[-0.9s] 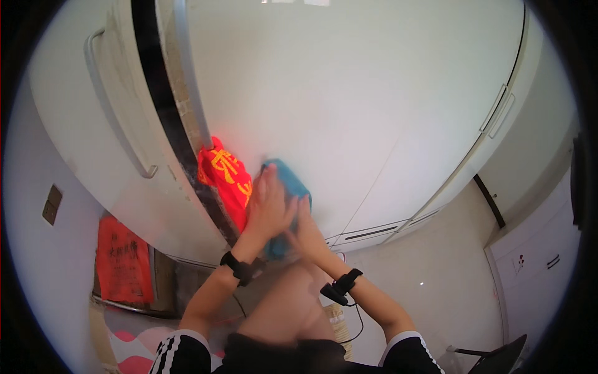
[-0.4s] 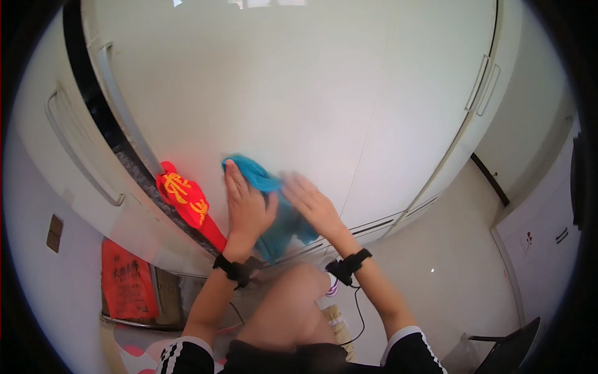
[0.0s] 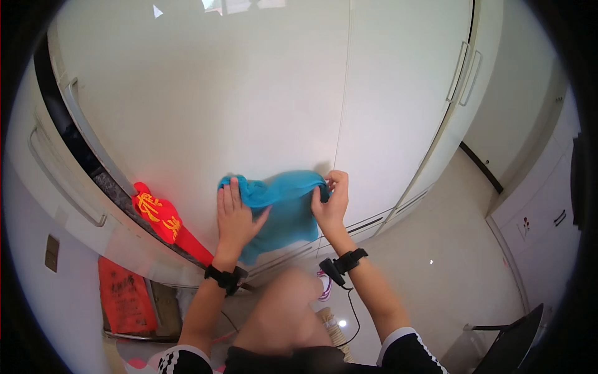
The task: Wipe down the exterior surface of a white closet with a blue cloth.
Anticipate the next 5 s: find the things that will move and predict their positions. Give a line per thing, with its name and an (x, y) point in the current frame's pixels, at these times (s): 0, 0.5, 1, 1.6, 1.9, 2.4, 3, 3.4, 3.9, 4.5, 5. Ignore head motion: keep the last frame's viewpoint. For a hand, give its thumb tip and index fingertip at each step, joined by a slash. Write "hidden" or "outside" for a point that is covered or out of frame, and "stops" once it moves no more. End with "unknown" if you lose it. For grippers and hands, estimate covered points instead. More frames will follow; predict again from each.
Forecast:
blue cloth: (278, 206) (299, 225) (284, 182) (304, 184) (320, 186) (328, 185) (244, 199) (238, 199) (274, 193) (316, 186) (341, 185)
left hand: (266, 206)/(240, 182) (277, 220)/(284, 205) (238, 177)/(226, 152) (273, 198)/(261, 172) (304, 199)/(289, 170) (310, 190)/(296, 165) (219, 214)/(180, 196) (220, 202)/(175, 197) (244, 194)/(210, 177) (300, 184)/(296, 160) (328, 174)/(332, 153)
right hand: (319, 185)/(327, 177) (320, 212)/(312, 211) (307, 177)/(326, 156) (319, 173)/(345, 142) (341, 165)/(364, 141) (343, 164)/(368, 142) (230, 196)/(239, 152) (219, 198)/(220, 163) (268, 180)/(280, 145) (327, 163)/(351, 139) (363, 162)/(387, 152)

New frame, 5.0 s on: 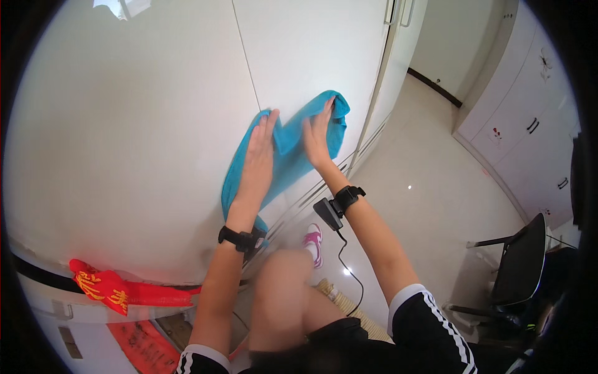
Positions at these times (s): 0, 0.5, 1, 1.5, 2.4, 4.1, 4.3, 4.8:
blue cloth: (284, 154) (269, 167) (201, 214) (156, 233) (234, 162) (119, 198) (115, 209) (140, 210)
left hand: (264, 148)/(261, 122) (241, 165)/(242, 138) (162, 223)/(140, 204) (146, 243)/(105, 243) (201, 161)/(175, 140) (86, 180)/(37, 185) (85, 185)/(36, 193) (126, 184)/(65, 195)
right hand: (302, 118)/(327, 98) (279, 133)/(301, 104) (185, 199)/(187, 141) (139, 257)/(105, 235) (242, 127)/(253, 83) (101, 202)/(73, 139) (100, 214)/(68, 160) (142, 208)/(115, 156)

